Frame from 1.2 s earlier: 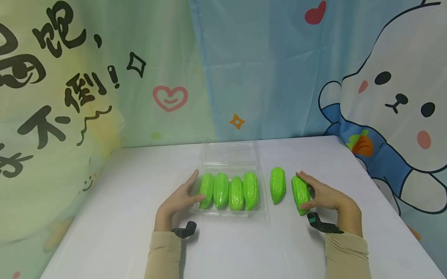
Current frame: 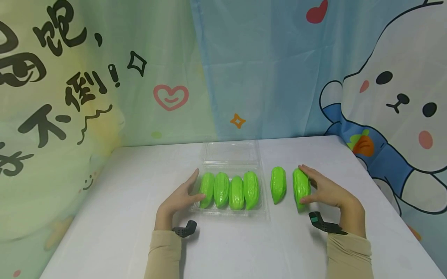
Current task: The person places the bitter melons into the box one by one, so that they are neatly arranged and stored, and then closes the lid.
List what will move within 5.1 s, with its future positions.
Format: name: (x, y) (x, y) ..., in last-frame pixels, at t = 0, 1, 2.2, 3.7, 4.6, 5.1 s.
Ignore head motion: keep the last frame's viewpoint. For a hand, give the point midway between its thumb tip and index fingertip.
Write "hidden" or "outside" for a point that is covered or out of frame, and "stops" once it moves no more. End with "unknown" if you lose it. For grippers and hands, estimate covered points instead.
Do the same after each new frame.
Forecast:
green bitter melon: (301, 188) (278, 177) (243, 177) (237, 180) (226, 174) (224, 173)
right hand: (302, 181) (281, 171) (245, 173) (255, 174) (244, 171) (242, 171)

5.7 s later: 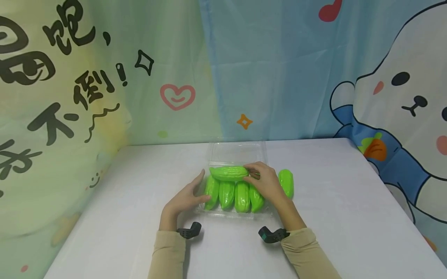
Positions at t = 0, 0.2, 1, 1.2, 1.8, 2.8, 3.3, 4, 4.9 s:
right hand: (248, 172) (248, 172) (250, 172) (255, 169) (287, 167) (291, 178) (294, 180) (300, 179) (302, 180)

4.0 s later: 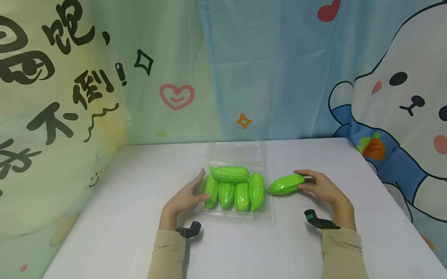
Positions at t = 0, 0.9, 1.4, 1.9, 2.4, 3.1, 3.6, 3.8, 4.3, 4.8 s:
green bitter melon: (287, 184) (287, 184) (288, 183) (289, 179) (292, 177) (290, 172) (279, 171) (272, 172) (256, 178) (239, 182)
right hand: (299, 178) (301, 179) (301, 178) (303, 175) (306, 173) (306, 169) (295, 168) (288, 169) (272, 175) (256, 180)

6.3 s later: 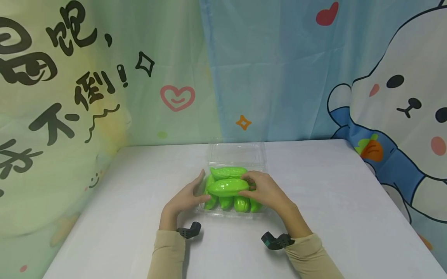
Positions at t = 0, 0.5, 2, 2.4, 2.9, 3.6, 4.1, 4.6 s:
clear plastic box with hinged lid: (235, 186) (235, 186) (235, 186) (235, 186) (235, 186) (235, 186) (236, 178) (236, 177)
right hand: (244, 186) (244, 185) (250, 180) (272, 160) (272, 159) (266, 160) (268, 158) (270, 157)

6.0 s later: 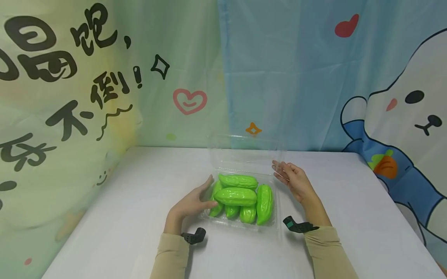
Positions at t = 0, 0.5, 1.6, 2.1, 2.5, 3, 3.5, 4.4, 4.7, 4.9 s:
clear plastic box with hinged lid: (244, 187) (243, 190) (242, 197) (243, 199) (241, 198) (240, 199) (240, 199) (240, 194) stops
right hand: (284, 167) (281, 166) (279, 179) (282, 185) (281, 191) (283, 197) (283, 207) (282, 211) stops

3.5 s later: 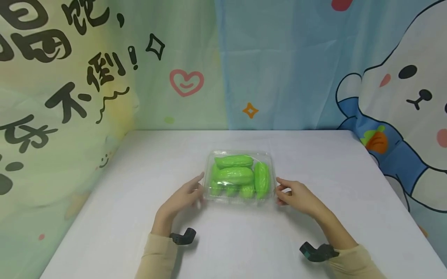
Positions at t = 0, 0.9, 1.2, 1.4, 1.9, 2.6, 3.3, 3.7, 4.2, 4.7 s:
left hand: (211, 180) (211, 185) (211, 187) (211, 187) (211, 188) (212, 189) (211, 189) (208, 186) (206, 183) (206, 179)
right hand: (279, 184) (278, 187) (278, 188) (279, 189) (279, 192) (279, 193) (278, 193) (281, 190) (282, 186) (282, 182)

